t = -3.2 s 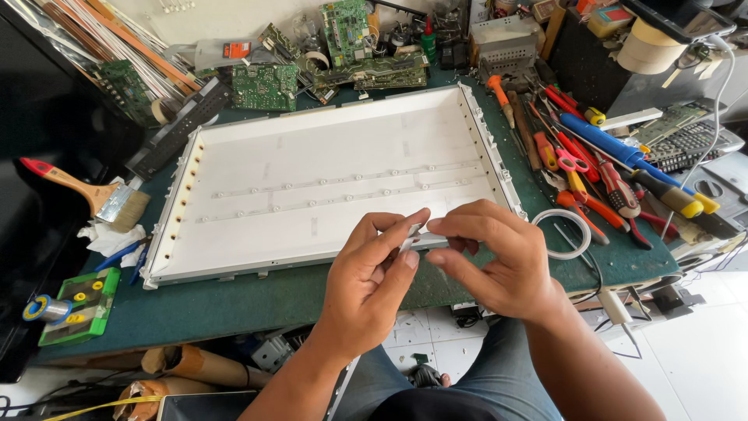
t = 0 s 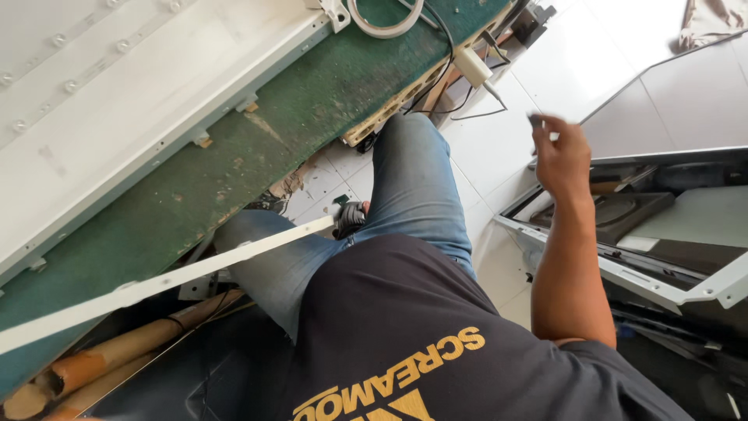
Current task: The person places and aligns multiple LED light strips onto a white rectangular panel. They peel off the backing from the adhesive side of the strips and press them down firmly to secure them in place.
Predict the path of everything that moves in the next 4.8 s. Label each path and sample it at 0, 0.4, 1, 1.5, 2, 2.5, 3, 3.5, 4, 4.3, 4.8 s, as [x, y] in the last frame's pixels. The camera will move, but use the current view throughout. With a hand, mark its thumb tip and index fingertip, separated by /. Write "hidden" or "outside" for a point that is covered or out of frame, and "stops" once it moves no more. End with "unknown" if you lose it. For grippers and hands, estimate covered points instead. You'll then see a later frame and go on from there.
white LED light strip: hidden hidden outside [59, 288] [122, 209] [100, 200] outside outside [37, 182] [69, 145] [81, 127]
thin metal cutter blade: [536, 122] outside outside stops
right hand: [543, 128]/[539, 115] outside [350, 240]/[338, 223] [365, 241]/[354, 229] [373, 168]/[356, 140] [337, 83]/[325, 68] [171, 91]/[152, 65] [171, 77]/[154, 56] [158, 95]/[137, 45] [276, 22]/outside outside

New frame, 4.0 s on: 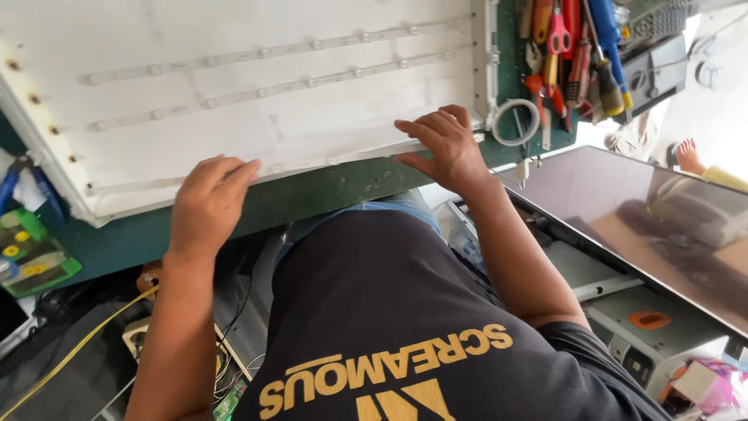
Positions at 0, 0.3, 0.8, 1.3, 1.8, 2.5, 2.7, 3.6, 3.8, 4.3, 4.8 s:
white LED light strip: [298, 167] [324, 153] [323, 134] [298, 115] [254, 154] [276, 142] [304, 136] [294, 142] [274, 145] [246, 144] [266, 138]
left hand: [255, 173]/[256, 167] [251, 168]/[257, 161] [257, 147]/[262, 138] [223, 138]/[225, 133] [188, 180]/[193, 173] [211, 156]/[218, 153] [251, 146]/[255, 142] [264, 145]/[264, 135] [257, 146]/[260, 144] [231, 147]/[211, 138] [103, 177]/[84, 172]
right hand: [393, 155]/[399, 126] [461, 131]/[464, 115] [471, 101]/[473, 96] [475, 61]/[473, 50] [414, 84]/[417, 72] [434, 94]/[436, 87] [470, 124]/[472, 117] [417, 143]/[439, 96] [306, 168]/[295, 134] [268, 145]/[261, 136] [277, 144]/[272, 134]

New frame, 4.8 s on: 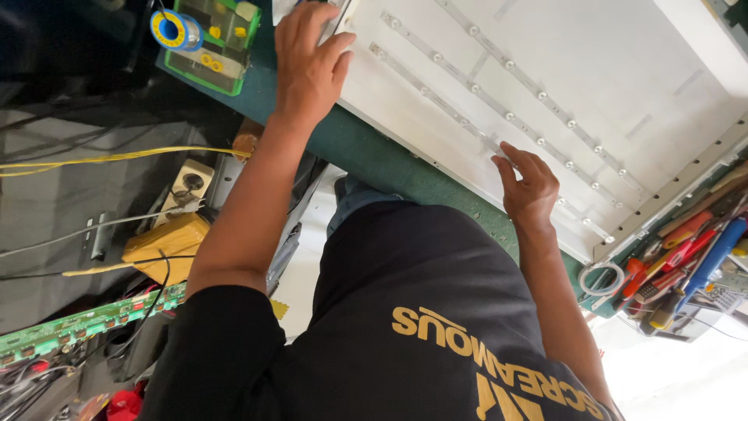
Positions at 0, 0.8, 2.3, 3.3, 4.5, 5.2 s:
white LED light strip: [493, 145] [491, 144] [490, 137] [485, 128] stops
left hand: [353, 48]/[354, 34] [362, 60]/[365, 44] [359, 65]/[357, 52] [365, 69]/[364, 46] stops
right hand: [496, 157]/[503, 148] [493, 151]/[498, 142] [496, 150]/[499, 143] [496, 144]/[501, 139] stops

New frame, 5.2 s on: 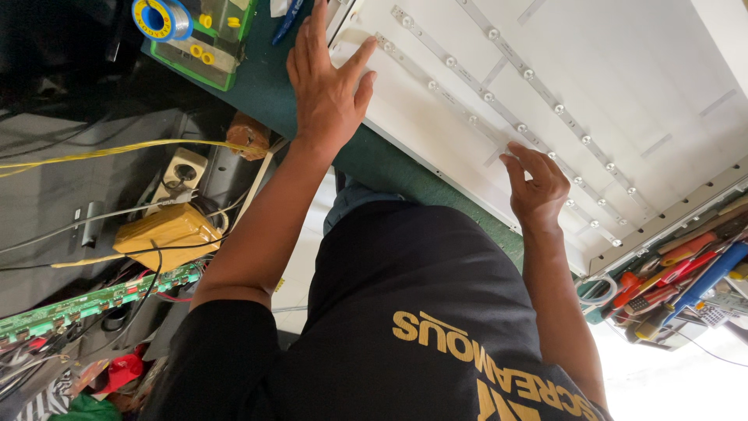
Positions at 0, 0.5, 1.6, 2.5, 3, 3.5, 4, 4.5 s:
white LED light strip: [499, 140] [501, 140] [525, 156] [533, 163] [525, 158] [528, 155] [513, 154] [514, 154]
left hand: [373, 71]/[374, 44] [373, 67]/[376, 42] [497, 136]/[504, 129] [497, 137]/[505, 132] [495, 134]/[509, 134] [499, 125]/[512, 132] [480, 123]/[498, 128] [482, 127]/[499, 124]
right hand: [507, 154]/[511, 149] [506, 152]/[510, 149] [517, 154]/[522, 145] [513, 163]/[529, 152] [632, 212]/[651, 208] [615, 249]/[634, 241] [607, 239]/[619, 234] [609, 238]/[620, 235]

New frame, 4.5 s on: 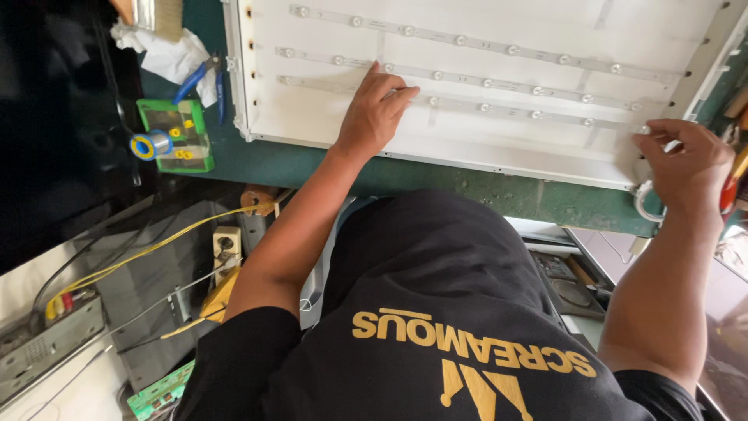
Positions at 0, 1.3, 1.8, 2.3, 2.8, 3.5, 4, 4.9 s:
white LED light strip: [462, 104] [451, 103] [450, 105] [446, 111] [438, 107] [426, 106] stops
left hand: [406, 98]/[415, 87] [382, 95]/[385, 91] [369, 96]/[368, 91] [370, 96]/[363, 95] [356, 100]/[359, 84] [335, 92]/[336, 89] [337, 93]/[339, 91] [346, 95]/[346, 87]
right hand: [640, 134]/[650, 124] [646, 141]/[655, 131] [650, 143]/[659, 133] [614, 160]/[628, 145] [582, 141]/[589, 133] [566, 139]/[576, 131] [568, 134]/[573, 128] [569, 129]/[577, 124]

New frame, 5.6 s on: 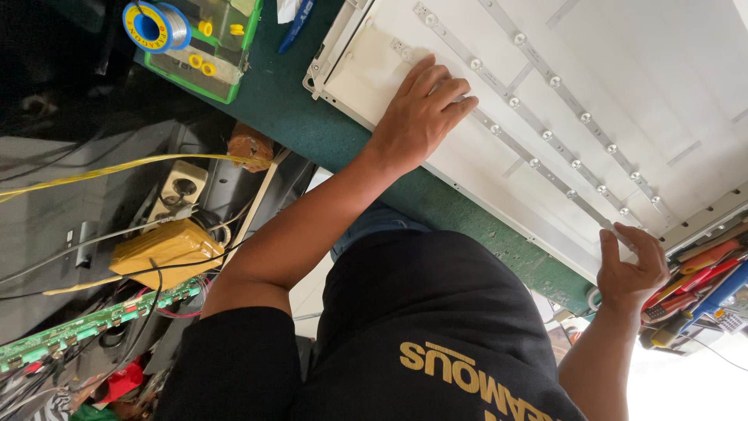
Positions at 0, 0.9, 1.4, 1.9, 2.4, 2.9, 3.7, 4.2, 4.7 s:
white LED light strip: [520, 151] [524, 152] [527, 153] [524, 151] [533, 153] [556, 168] [559, 181] [559, 178] [557, 175]
left hand: [464, 103]/[472, 100] [462, 103]/[471, 98] [455, 99]/[471, 96] [451, 100]/[455, 79] [400, 79]/[399, 46] [417, 79]/[420, 51] [383, 63]/[402, 41] [391, 77]/[399, 56] [380, 66]/[397, 45]
right hand: [610, 231]/[618, 230] [614, 228]/[619, 229] [614, 226]/[619, 228] [613, 223]/[619, 224] [614, 219]/[620, 221] [613, 225]/[624, 225] [642, 253]/[649, 253] [644, 253]/[653, 249] [652, 259]/[665, 257]

